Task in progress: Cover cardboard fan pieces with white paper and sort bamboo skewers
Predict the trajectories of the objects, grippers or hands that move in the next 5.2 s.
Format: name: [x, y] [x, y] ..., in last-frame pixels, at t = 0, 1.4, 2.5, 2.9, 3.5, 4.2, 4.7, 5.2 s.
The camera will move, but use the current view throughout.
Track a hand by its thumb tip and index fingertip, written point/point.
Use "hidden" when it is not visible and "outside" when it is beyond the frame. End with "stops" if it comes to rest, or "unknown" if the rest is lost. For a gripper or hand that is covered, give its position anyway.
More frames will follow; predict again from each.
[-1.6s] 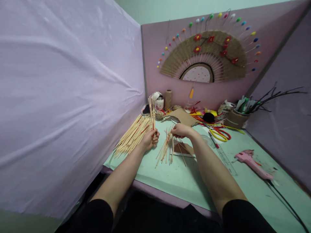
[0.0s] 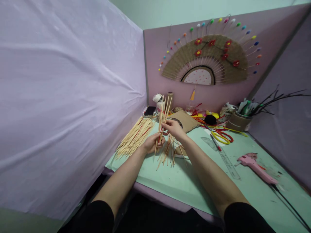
small bunch of bamboo skewers: [162, 124] [158, 126] [154, 126] [158, 126] stops
single red-marked bamboo skewer: hidden [167, 124] [162, 144] hidden hidden hidden hidden hidden
left hand: [161, 133]/[167, 135] [163, 133]/[162, 133] [157, 130]/[161, 128] [161, 134]/[163, 131] [162, 135]/[164, 131] [162, 134]/[162, 128] stops
right hand: [161, 124]/[162, 126] [165, 122]/[166, 124] [164, 136]/[163, 139] [158, 128]/[161, 126] [161, 130]/[161, 130] [159, 127]/[160, 128] stops

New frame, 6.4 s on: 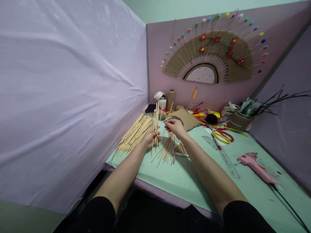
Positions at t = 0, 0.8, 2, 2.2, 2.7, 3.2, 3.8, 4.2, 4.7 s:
small bunch of bamboo skewers: [155, 126] [156, 120] [155, 109] [155, 109] [155, 110] hidden hidden hidden hidden
single red-marked bamboo skewer: [167, 121] [165, 125] [163, 131] hidden hidden hidden hidden hidden hidden
left hand: [160, 132]/[159, 127] [159, 127]/[160, 125] [159, 127]/[158, 127] [159, 128]/[157, 126] [153, 129]/[152, 129] [132, 136]/[133, 133] [133, 136]/[136, 135] [136, 137]/[139, 136] [139, 139]/[143, 138]
right hand: [165, 123]/[165, 125] [163, 124]/[165, 127] [160, 122]/[159, 121] [157, 125]/[156, 121] [157, 127]/[157, 122] [171, 137]/[169, 134] [166, 139]/[165, 137] [138, 133]/[140, 132] [139, 135]/[139, 132]

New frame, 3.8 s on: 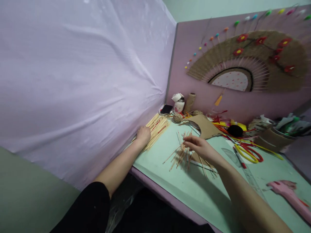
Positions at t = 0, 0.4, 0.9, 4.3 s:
large pile of bamboo skewers: [154, 129] [154, 129] [147, 130] [154, 131]
left hand: [147, 133]/[150, 133] [151, 135]/[154, 134] [153, 137]/[157, 137] [145, 131]/[147, 131]
right hand: [183, 142]/[181, 140] [154, 131]/[155, 131] [154, 133]/[155, 130] [158, 132]/[157, 129]

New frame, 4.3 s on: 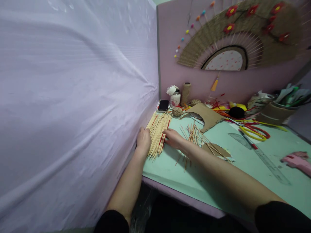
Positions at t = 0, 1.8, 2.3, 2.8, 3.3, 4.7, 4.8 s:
thick bunch of bamboo skewers: hidden hidden [150, 135] [153, 142] [169, 125] [178, 120] [178, 119]
right hand: [162, 133]/[161, 130] [160, 133]/[157, 128] [151, 128]/[153, 127] unknown

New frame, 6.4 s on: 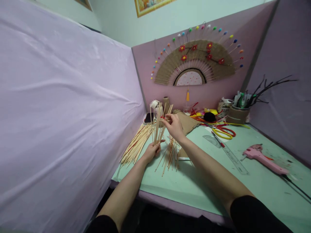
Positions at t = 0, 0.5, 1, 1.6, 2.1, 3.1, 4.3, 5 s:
thick bunch of bamboo skewers: [157, 131] [154, 129] [146, 130] [147, 128] [140, 128] hidden hidden hidden
single red-marked bamboo skewer: [165, 123] [167, 125] [181, 120] [173, 143] hidden hidden hidden hidden
left hand: [161, 142]/[165, 141] [158, 139]/[159, 144] [152, 136]/[152, 141] [153, 138]/[154, 142] [142, 137]/[141, 138] [138, 146]/[139, 147] [144, 139]/[144, 142] [166, 138]/[165, 139]
right hand: [163, 120]/[164, 117] [174, 110]/[175, 113] [183, 107]/[185, 110] [171, 132]/[174, 134] [171, 131]/[172, 132] [169, 132]/[170, 134] [169, 132]/[169, 134] [165, 128]/[169, 131]

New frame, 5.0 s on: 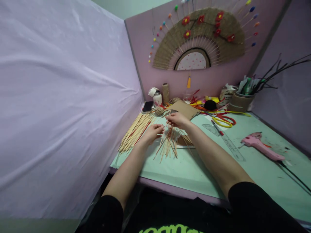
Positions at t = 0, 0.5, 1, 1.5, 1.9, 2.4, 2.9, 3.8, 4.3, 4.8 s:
large pile of bamboo skewers: [136, 131] [136, 131] [136, 131] [136, 131] [136, 131] [136, 131] [136, 131] [138, 125] stops
left hand: [164, 127]/[163, 127] [145, 134]/[144, 134] [136, 134]/[137, 132] [140, 134]/[142, 134] [137, 133]/[139, 135] [134, 130]/[136, 129] [145, 137]/[140, 133] [133, 130]/[134, 130] [135, 129]/[138, 126] [143, 135]/[138, 129]
right hand: [163, 116]/[167, 120] [168, 123]/[173, 127] [192, 88]/[182, 95] [183, 97]/[186, 99] [180, 100]/[183, 102] [178, 102]/[181, 103] [176, 103]/[179, 104] [172, 106]/[176, 107] [151, 133]/[149, 134] [149, 129]/[147, 129]

